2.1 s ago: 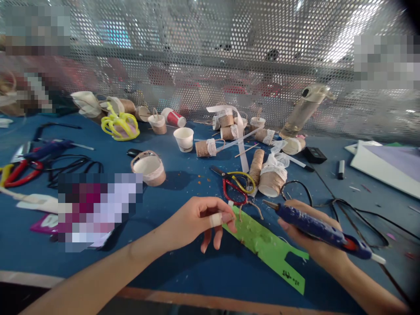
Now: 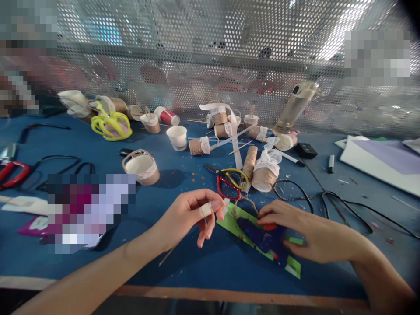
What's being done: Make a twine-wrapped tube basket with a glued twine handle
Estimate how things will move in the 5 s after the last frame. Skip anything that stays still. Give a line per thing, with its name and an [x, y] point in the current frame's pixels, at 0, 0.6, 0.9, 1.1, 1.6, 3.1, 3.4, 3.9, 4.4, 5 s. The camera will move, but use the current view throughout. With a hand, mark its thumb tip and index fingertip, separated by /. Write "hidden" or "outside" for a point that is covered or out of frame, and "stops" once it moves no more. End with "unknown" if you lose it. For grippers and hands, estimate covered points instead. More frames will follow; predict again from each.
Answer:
blue hot glue gun: [264, 239] [261, 243] [259, 247] stops
piece of jute twine: [221, 206] [224, 224] [228, 225] [229, 225] [229, 225] [229, 223] [231, 225] [232, 239] [235, 240] [236, 241]
left hand: [223, 203]/[220, 215] [233, 223]/[231, 230] [233, 223]/[231, 230] [233, 224]/[232, 233] [230, 227]/[229, 229] [225, 229]/[227, 228] [228, 230]/[230, 227] [232, 241]/[228, 247] [229, 243]/[233, 245] [215, 262]/[237, 251]
right hand: [295, 240]/[261, 229] [239, 232]/[231, 229] [238, 226]/[232, 230] [238, 228]/[231, 230] [236, 230]/[231, 231] [238, 231]/[237, 234] [240, 228]/[238, 229] [246, 247]/[237, 243] [244, 244]/[244, 236] [241, 247]/[247, 237]

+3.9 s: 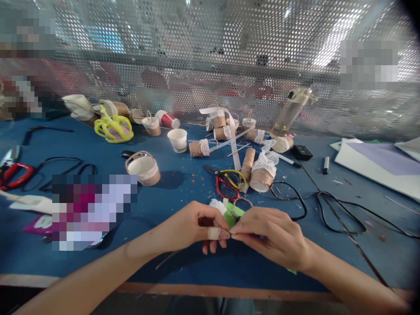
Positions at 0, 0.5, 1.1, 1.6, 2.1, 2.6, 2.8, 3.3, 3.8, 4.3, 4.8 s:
piece of jute twine: [230, 234] [233, 234] [233, 234] [233, 231] [233, 228] [235, 230] [236, 229] [236, 222] [237, 216] stops
left hand: [230, 236]/[227, 242] [227, 237]/[231, 239] [214, 253]/[235, 244] [230, 235]/[232, 243] [223, 233]/[232, 227] [230, 234]/[242, 232] [229, 235]/[242, 234] [226, 231]/[240, 224] [223, 228]/[238, 217] [222, 227]/[236, 216] [222, 225]/[235, 215]
right hand: [243, 240]/[235, 236] [241, 237]/[240, 228] [238, 240]/[243, 229] [244, 232]/[257, 238] [243, 232]/[260, 239] [246, 232]/[261, 237] [244, 230]/[256, 230] [244, 225]/[254, 223] [244, 220]/[255, 214] [238, 220]/[249, 209] [240, 217]/[249, 210]

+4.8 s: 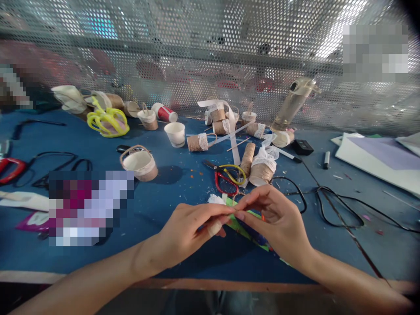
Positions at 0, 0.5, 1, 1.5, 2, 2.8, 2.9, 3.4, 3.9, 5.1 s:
piece of jute twine: [234, 212] [233, 213] [234, 214] [232, 230] [232, 229] [233, 214] [233, 215] [233, 219] [232, 221] [231, 245]
left hand: [221, 222]/[234, 212] [224, 223]/[231, 217] [224, 219]/[231, 219] [228, 226]/[229, 234] [228, 227]/[226, 235] [215, 222]/[230, 213] [217, 220]/[233, 214] [223, 222]/[234, 225] [225, 223]/[233, 226] [226, 244]/[233, 248]
right hand: [239, 214]/[249, 207] [241, 216]/[248, 214] [245, 216]/[251, 216] [246, 230]/[249, 231] [246, 229]/[264, 238] [239, 218]/[256, 209] [237, 219]/[255, 209] [236, 224]/[248, 215] [236, 223]/[246, 221] [232, 252]/[236, 245]

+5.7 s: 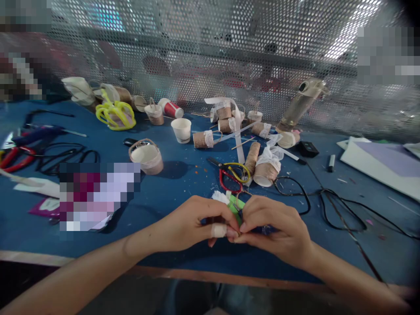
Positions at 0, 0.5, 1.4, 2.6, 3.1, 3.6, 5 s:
piece of jute twine: [238, 233] [235, 222] [235, 211] stops
left hand: [235, 234]/[237, 240] [235, 221]/[231, 227] [226, 215]/[234, 214] [235, 219]/[237, 221] [230, 215]/[235, 215] [231, 216]/[233, 216] [231, 216]/[229, 221]
right hand: [238, 242]/[242, 236] [239, 225]/[240, 226] [241, 214]/[240, 215] [243, 216]/[238, 223] [243, 215]/[238, 218] [241, 215]/[236, 217] [242, 218]/[235, 219]

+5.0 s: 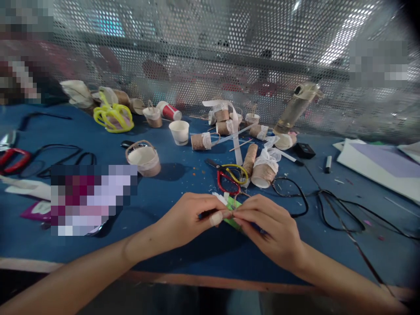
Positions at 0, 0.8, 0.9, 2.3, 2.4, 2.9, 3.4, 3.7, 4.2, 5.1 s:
blue hot glue gun: [259, 228] [259, 228] [262, 233] [286, 226] [284, 227] [283, 228] stops
left hand: [229, 216]/[226, 222] [231, 212]/[225, 224] [231, 212]/[226, 226] [228, 205]/[225, 219] stops
right hand: [239, 218]/[232, 219] [259, 215]/[248, 214] [274, 220]/[255, 211] [270, 211]/[285, 222] [269, 211]/[284, 223] [270, 209]/[284, 223] [271, 209]/[284, 224] [274, 208]/[285, 224] [274, 208]/[284, 225] [271, 210]/[283, 225]

